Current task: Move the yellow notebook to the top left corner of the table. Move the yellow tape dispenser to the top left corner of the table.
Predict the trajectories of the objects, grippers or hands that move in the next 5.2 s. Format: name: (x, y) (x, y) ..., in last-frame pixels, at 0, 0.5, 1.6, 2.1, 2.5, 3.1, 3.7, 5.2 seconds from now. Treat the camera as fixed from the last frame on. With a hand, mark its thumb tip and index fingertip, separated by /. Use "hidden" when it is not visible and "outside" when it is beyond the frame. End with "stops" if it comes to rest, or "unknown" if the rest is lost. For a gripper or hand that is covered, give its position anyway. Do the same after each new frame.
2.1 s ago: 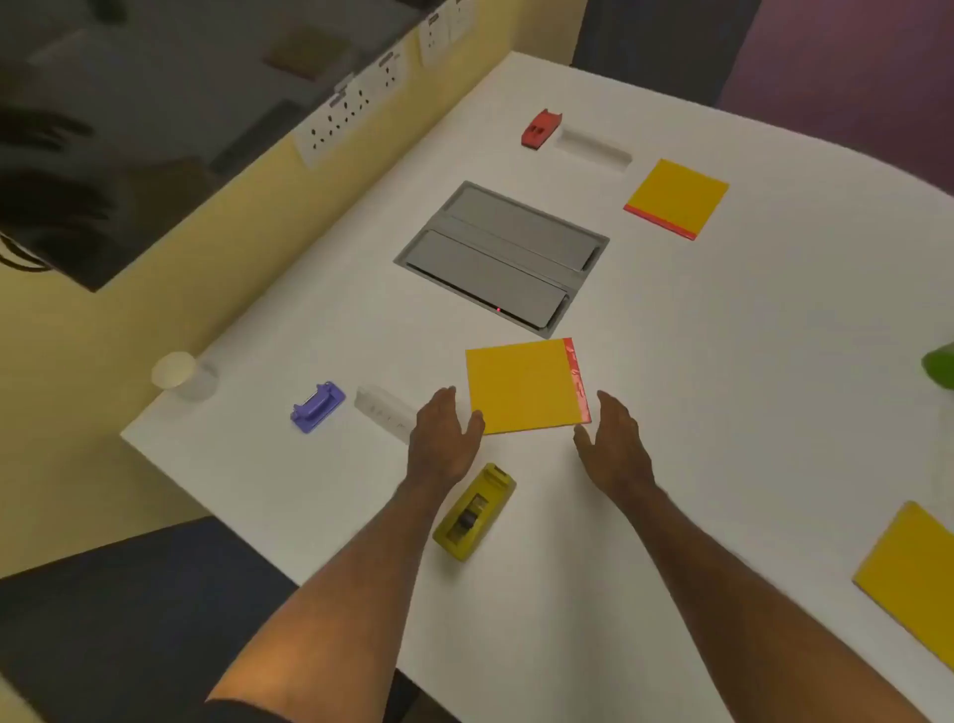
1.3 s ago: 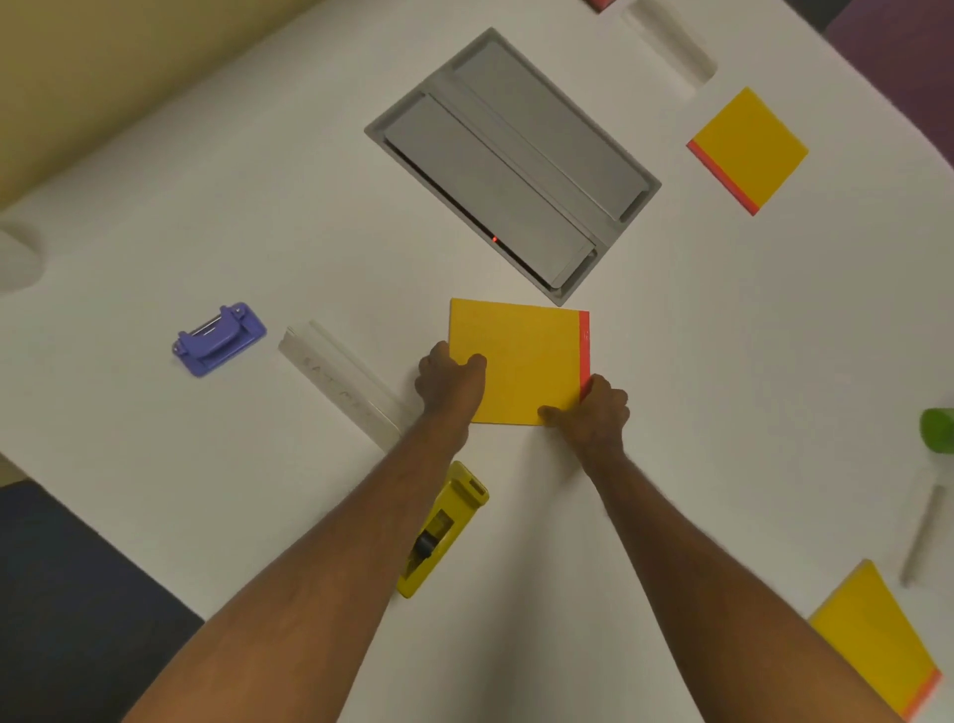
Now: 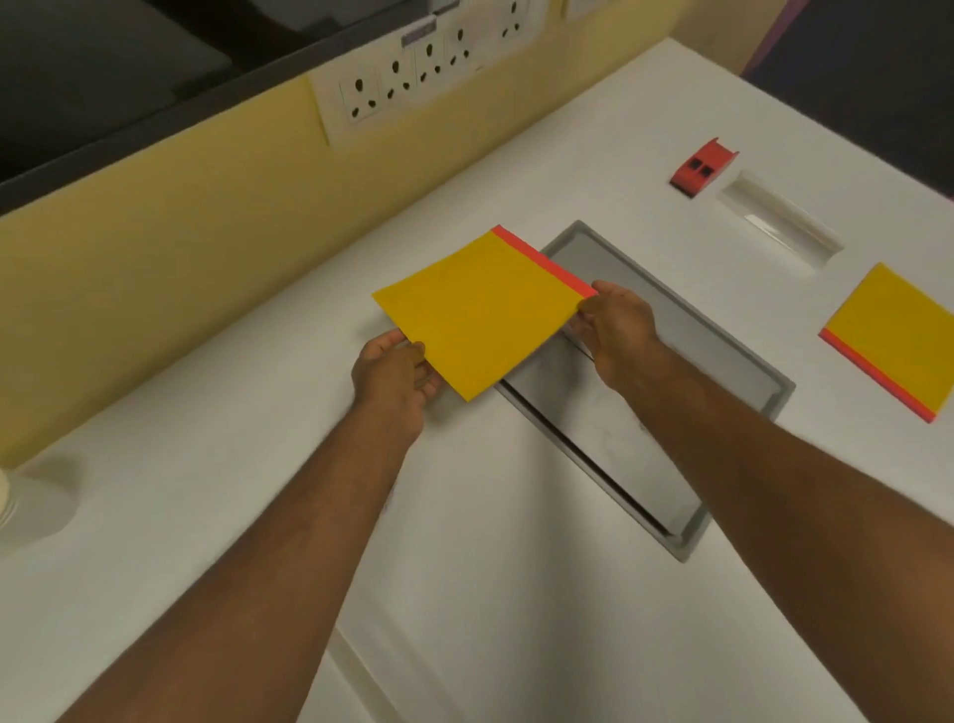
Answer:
yellow notebook with red spine: (483, 310) (458, 242) (450, 246) stops
yellow tape dispenser: outside outside outside outside outside outside outside (365, 317)
left hand: (422, 353)/(414, 333) (409, 283)/(394, 269) (405, 308)/(398, 288) (433, 477)/(440, 439) outside outside outside (328, 282)/(331, 293)
right hand: (579, 310)/(588, 291) (545, 244)/(554, 222) (534, 282)/(526, 266) (585, 505)/(579, 483) outside outside outside (392, 359)/(408, 333)

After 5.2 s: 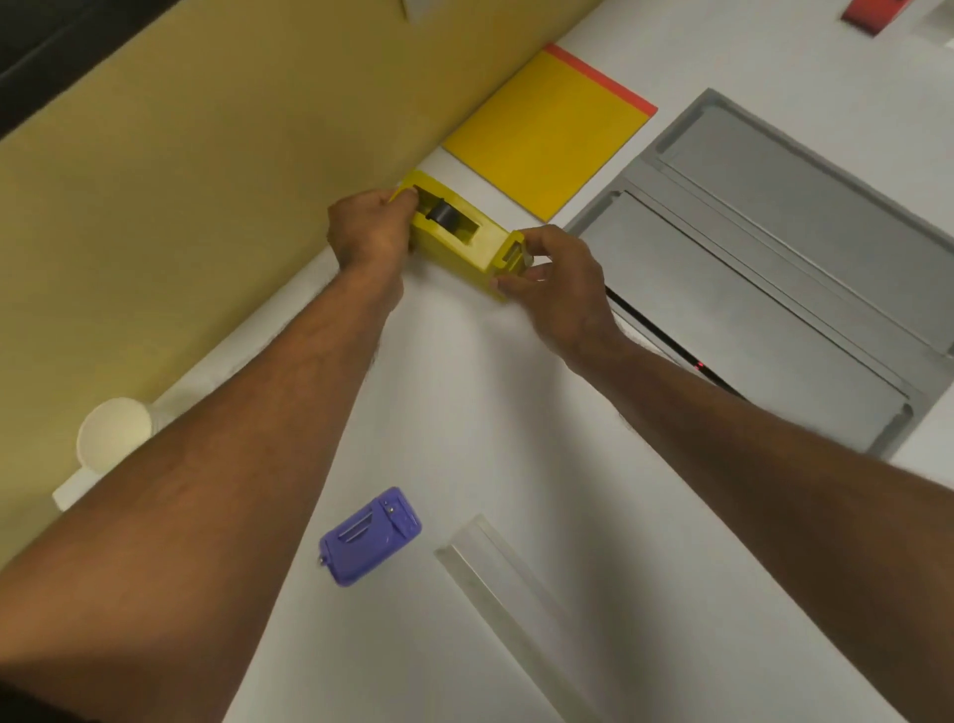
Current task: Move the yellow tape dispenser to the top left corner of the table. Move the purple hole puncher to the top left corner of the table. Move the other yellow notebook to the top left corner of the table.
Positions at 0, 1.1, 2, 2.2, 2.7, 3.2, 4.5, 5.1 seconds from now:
purple hole puncher: (370, 535) (370, 535) (366, 535) (365, 533) (363, 476) (400, 304) (410, 286) (410, 286)
left hand: (417, 194)/(421, 206) (399, 261)/(381, 253) (315, 555)/(300, 546) (330, 565)/(319, 563) (328, 500)/(316, 480) (365, 304)/(369, 295) (501, 398)/(482, 370) outside
right hand: (494, 279)/(510, 247) (513, 345)/(547, 288) (386, 514)/(402, 488) (381, 516)/(397, 497) (390, 472)/(394, 453) (421, 322)/(425, 307) (594, 487)/(603, 439) outside

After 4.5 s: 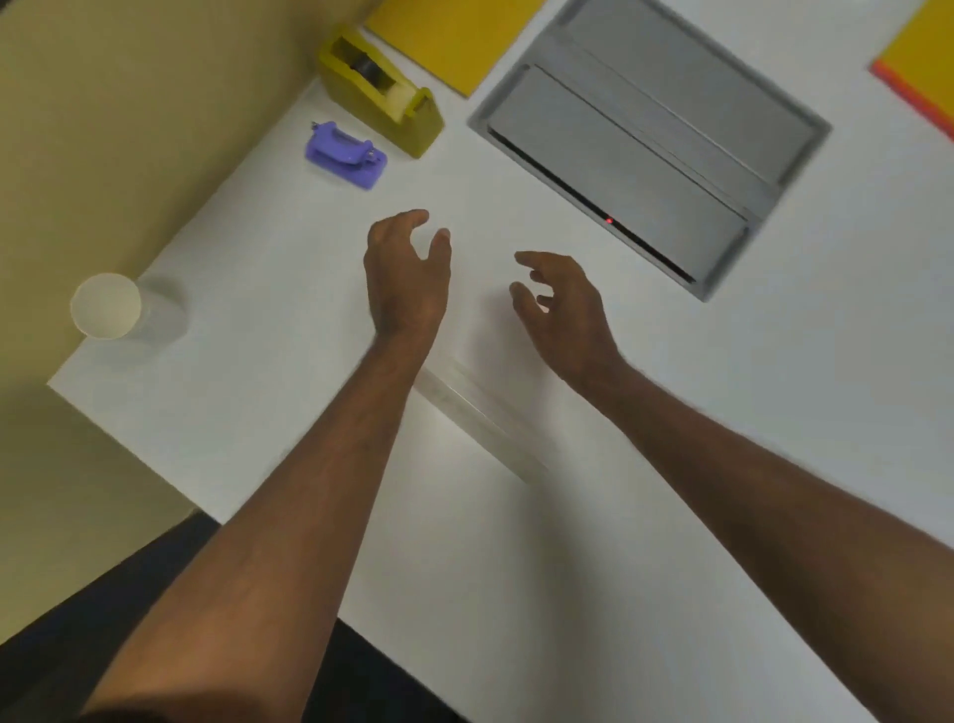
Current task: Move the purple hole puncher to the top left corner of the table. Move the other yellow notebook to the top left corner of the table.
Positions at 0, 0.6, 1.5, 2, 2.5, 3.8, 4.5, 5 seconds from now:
yellow notebook with red spine: hidden outside outside outside outside outside (788, 678) (728, 608)
left hand: (440, 228)/(423, 213) (745, 533)/(721, 493) outside outside outside outside outside outside
right hand: (516, 287)/(521, 255) (770, 595)/(773, 562) outside outside outside outside outside outside/(933, 690)

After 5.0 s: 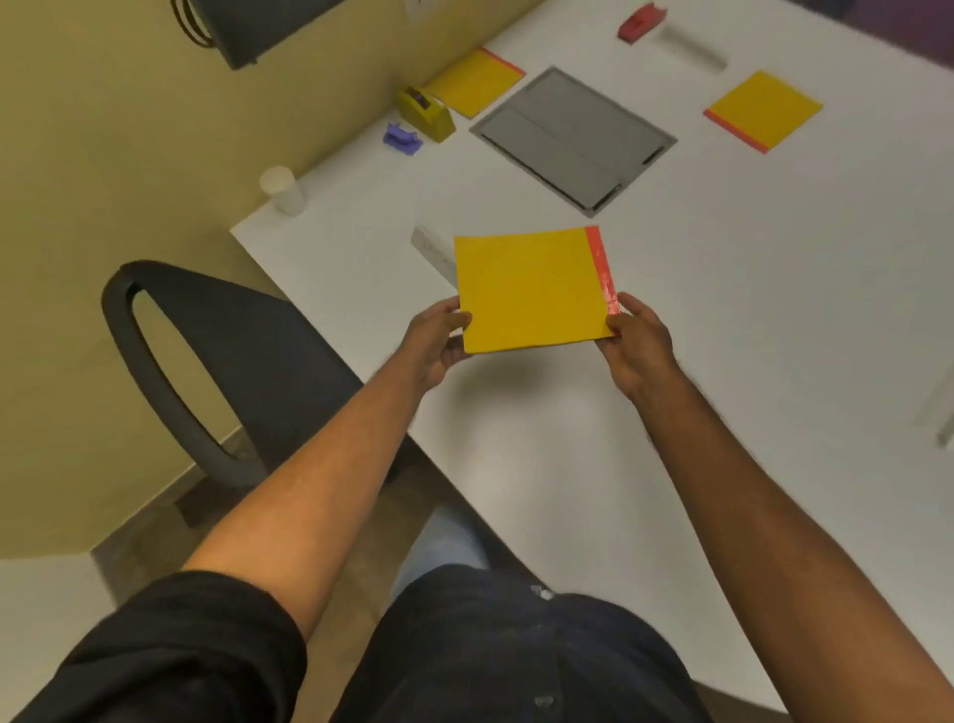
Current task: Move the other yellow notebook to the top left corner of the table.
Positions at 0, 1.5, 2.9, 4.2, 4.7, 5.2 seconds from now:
yellow notebook with red spine: (537, 289) (491, 47) (473, 75) stops
left hand: (467, 319)/(474, 302) (480, 88)/(472, 73) (468, 107)/(451, 108) (500, 105)/(480, 89) (543, 208)/(537, 185) (603, 357)/(610, 321)
right hand: (608, 325)/(617, 301) (528, 52)/(556, 38) (524, 81)/(529, 72) (530, 99)/(543, 84) (595, 222)/(619, 210) (663, 404)/(701, 396)

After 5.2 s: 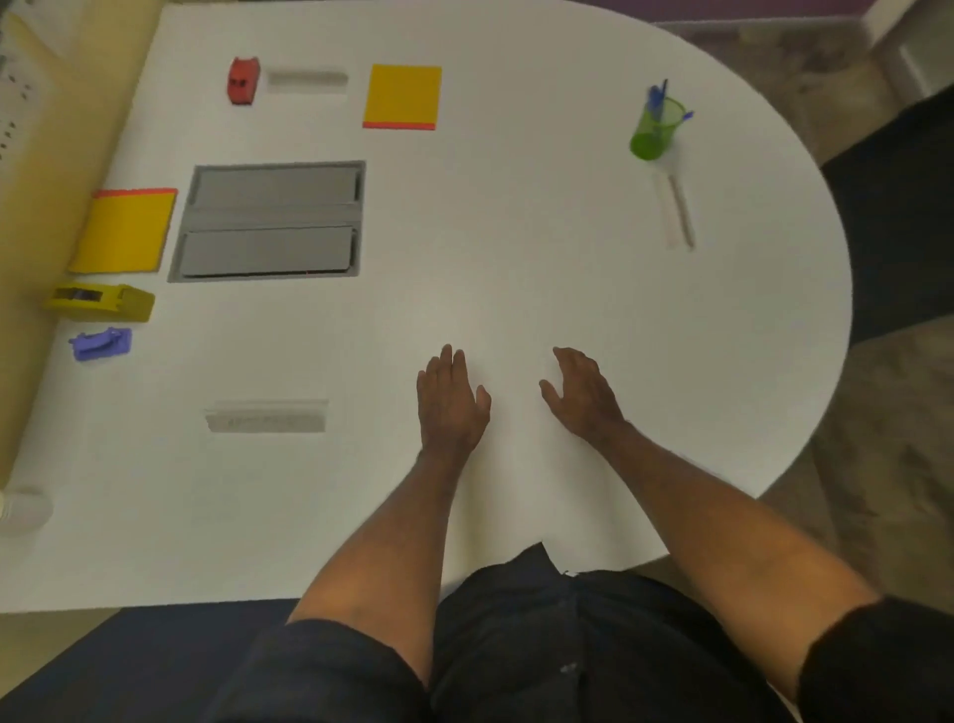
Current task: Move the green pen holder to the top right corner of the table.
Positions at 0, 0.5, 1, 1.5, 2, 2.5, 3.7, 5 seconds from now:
left hand: (478, 392)/(456, 359) (701, 491)/(678, 446) (903, 514)/(890, 468) outside outside outside (805, 10)/(773, 17) (679, 95)/(684, 124)
right hand: (548, 385)/(562, 354) (776, 520)/(795, 488) outside outside outside outside outside (660, 77)/(627, 95)

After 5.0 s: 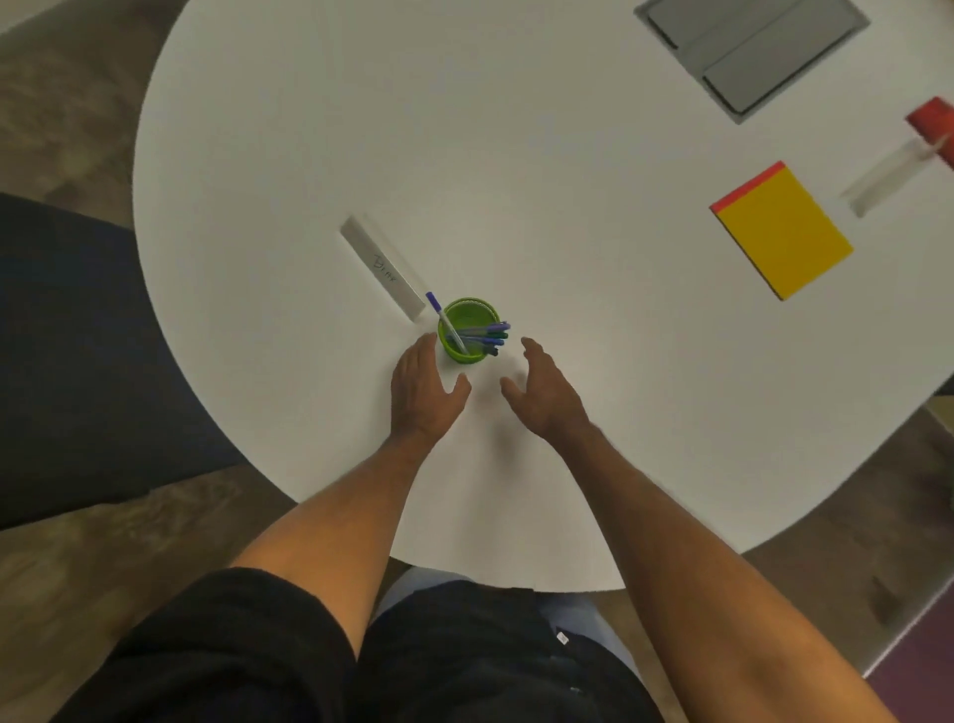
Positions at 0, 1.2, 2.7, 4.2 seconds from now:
green pen holder with pens: (470, 329) (584, 364) outside outside
left hand: (464, 380)/(432, 340) (620, 401)/(574, 357) outside outside
right hand: (504, 380)/(529, 340) (621, 389)/(615, 350) outside outside

